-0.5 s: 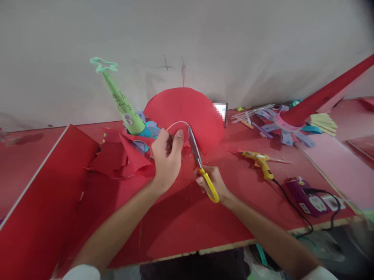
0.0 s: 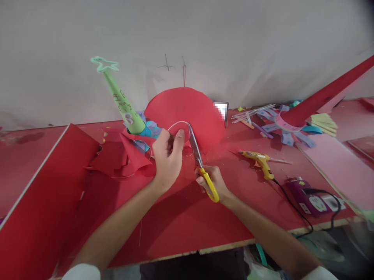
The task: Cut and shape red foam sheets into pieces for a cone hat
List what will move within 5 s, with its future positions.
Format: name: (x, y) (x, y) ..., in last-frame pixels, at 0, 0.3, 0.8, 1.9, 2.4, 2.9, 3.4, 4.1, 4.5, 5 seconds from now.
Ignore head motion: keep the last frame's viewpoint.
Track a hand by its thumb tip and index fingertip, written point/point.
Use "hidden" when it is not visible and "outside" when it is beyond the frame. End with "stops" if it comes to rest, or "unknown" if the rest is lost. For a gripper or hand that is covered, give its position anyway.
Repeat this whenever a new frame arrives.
fan-shaped red foam sheet: (187, 115) (187, 115) (189, 114) (203, 127) (206, 128) (207, 130) (205, 131) (203, 133) (208, 137) (208, 138)
left hand: (183, 129)/(174, 146) (183, 128)/(173, 146) (180, 127)/(172, 144) (194, 137)/(184, 151) (192, 135)/(182, 150) (191, 132)/(180, 149) (186, 129)/(179, 146) (181, 128)/(180, 141) (188, 133)/(188, 143) (190, 135)/(188, 147)
right hand: (196, 178)/(199, 181) (196, 179)/(199, 181) (198, 180)/(194, 183) (205, 177)/(197, 177) (203, 176)/(199, 178) stops

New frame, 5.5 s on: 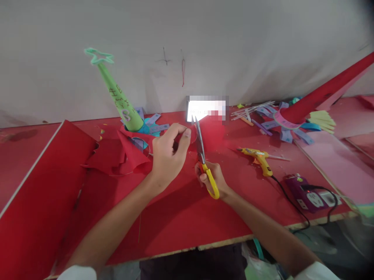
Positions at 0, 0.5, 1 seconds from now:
fan-shaped red foam sheet: (209, 136) (208, 139) (192, 148)
left hand: (189, 130)/(186, 143) (187, 127)/(184, 138) (185, 121)/(179, 132)

